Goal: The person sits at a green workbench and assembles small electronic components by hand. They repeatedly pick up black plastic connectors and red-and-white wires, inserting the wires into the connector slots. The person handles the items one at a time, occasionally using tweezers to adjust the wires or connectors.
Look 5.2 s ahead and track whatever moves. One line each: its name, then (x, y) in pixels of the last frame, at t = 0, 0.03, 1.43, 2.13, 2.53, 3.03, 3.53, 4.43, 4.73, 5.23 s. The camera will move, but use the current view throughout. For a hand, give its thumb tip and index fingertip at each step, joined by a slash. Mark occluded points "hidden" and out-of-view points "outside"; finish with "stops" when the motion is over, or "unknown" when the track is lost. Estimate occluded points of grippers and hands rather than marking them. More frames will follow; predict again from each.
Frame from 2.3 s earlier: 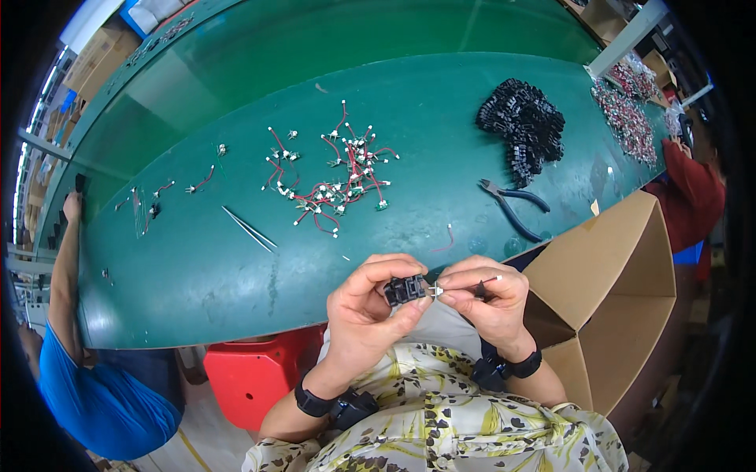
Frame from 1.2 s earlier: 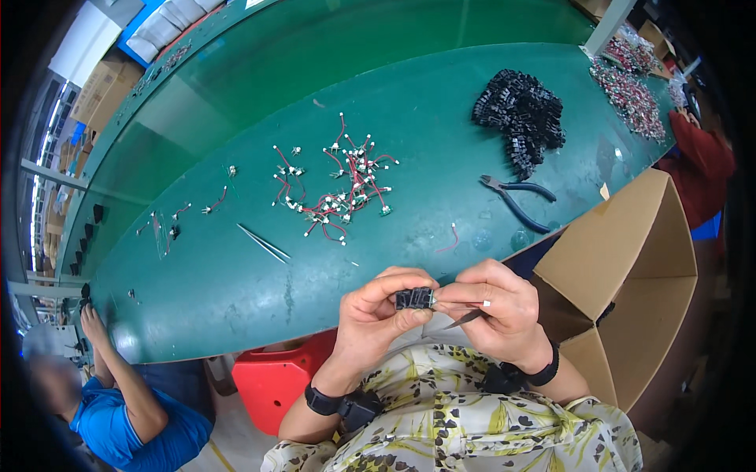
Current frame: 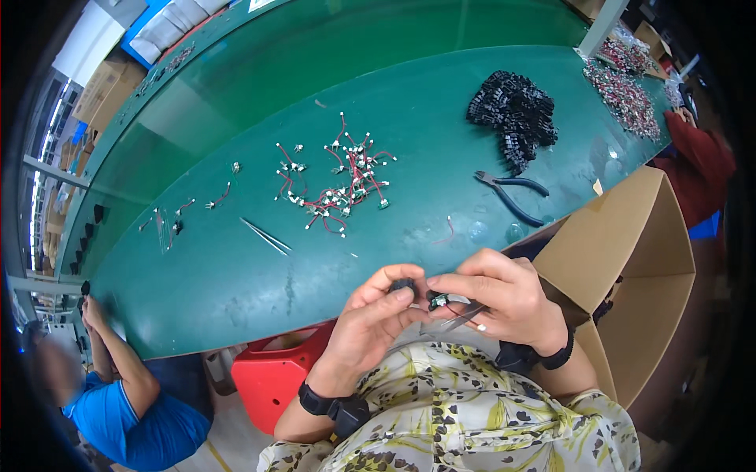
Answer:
black plastic connector: (435, 300) (434, 302) (413, 287) (399, 283) (402, 291) (395, 274) (189, 257) (149, 241) stops
black plastic connector: (408, 287) (407, 290) (394, 299) (381, 296) (382, 305) (379, 289) (189, 293) (424, 297) (409, 293) (380, 261)
black plastic connector: (397, 288) (396, 291) (383, 305) (371, 303) (374, 310) (370, 298) (182, 293) (410, 293) (395, 292) (370, 268)
red wire with small circuit board and white plug: (458, 314) (456, 316) (440, 308) (430, 294) (416, 291) (407, 273) (202, 247) (148, 226) stops
red wire with small circuit board and white plug: (379, 192) (379, 192) (379, 192) (379, 192) (379, 192) (379, 192) (379, 192) (379, 192) (379, 192) (395, 204)
metal tweezers: (464, 317) (463, 318) (436, 293) (447, 285) (432, 293) (420, 276) (441, 289) (451, 297) (435, 276) (414, 179)
left hand: (411, 294)/(421, 273) (411, 293)/(421, 273) (420, 308)/(422, 279) (410, 299)/(405, 277) (418, 308)/(410, 285) (414, 283)/(405, 264) (201, 271)/(171, 261) (414, 305)/(423, 267) (405, 309)/(411, 282) (387, 275)/(377, 250)
right hand: (459, 305)/(436, 279) (462, 306)/(436, 281) (452, 303)/(445, 284) (450, 295)/(445, 275) (438, 300)/(433, 289) (430, 282)/(428, 271) (436, 302)/(438, 279) (436, 311)/(420, 273) (436, 301)/(426, 273) (398, 197)/(405, 200)

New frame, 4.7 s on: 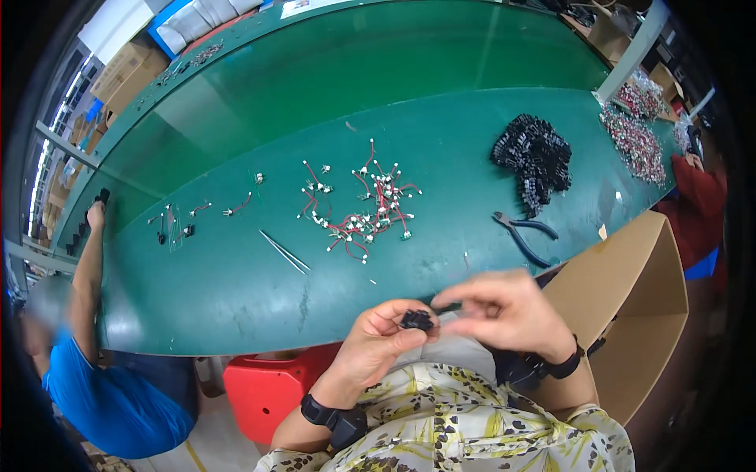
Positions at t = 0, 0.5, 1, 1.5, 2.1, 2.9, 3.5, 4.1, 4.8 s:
black plastic connector: (423, 321) (399, 289) (407, 260) (406, 276) (435, 332) (436, 339) (444, 332) (445, 337) (429, 325)
black plastic connector: (410, 319) (389, 294) (397, 267) (396, 281) (420, 331) (425, 337) (430, 328) (410, 336) (400, 332)
red wire with small circuit board and white plug: (403, 223) (419, 236) (431, 262) (441, 264) (486, 335) (470, 350) (477, 336) (463, 350) (452, 343)
metal tweezers: (451, 308) (438, 214) (447, 234) (463, 280) (497, 345) (474, 360) (481, 344) (466, 352) (448, 328)
left hand: (419, 336)/(425, 311) (404, 302)/(397, 277) (418, 274)/(401, 250) (417, 290)/(403, 265) (435, 353)/(435, 316) (433, 357)/(446, 329) (438, 346)/(449, 321) (439, 338)/(445, 324) (433, 336)/(434, 314)
right hand: (450, 331)/(444, 304) (422, 229)/(427, 232) (433, 249)/(430, 257) (435, 285)/(435, 272) (469, 341)/(465, 329) (467, 345)/(450, 338) (451, 343)/(451, 317) (469, 341)/(450, 319) (465, 338)/(463, 322)

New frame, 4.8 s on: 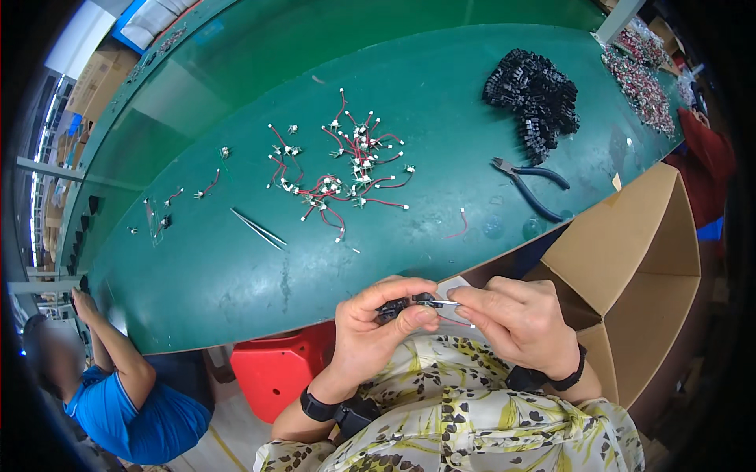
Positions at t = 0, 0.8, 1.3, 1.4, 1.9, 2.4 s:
black plastic connector: (423, 300) (409, 280) (412, 285) (408, 289) (411, 299) (409, 284)
black plastic connector: (390, 310) (379, 298) (381, 304) (376, 305) (381, 318) (380, 300)
red wire with small circuit board and white plug: (451, 320) (432, 288) (431, 294) (431, 291) (431, 294) (431, 280)
metal tweezers: (445, 303) (433, 283) (434, 291) (440, 295) (435, 299) (435, 286)
left hand: (428, 314)/(428, 286) (420, 295)/(414, 268) (419, 300)/(417, 273) (418, 305)/(413, 274) (428, 312)/(418, 290) (418, 298)/(414, 271)
right hand: (466, 313)/(462, 295) (450, 294)/(444, 273) (445, 303)/(441, 283) (454, 302)/(449, 282) (450, 304)/(447, 292) (445, 298)/(443, 280)

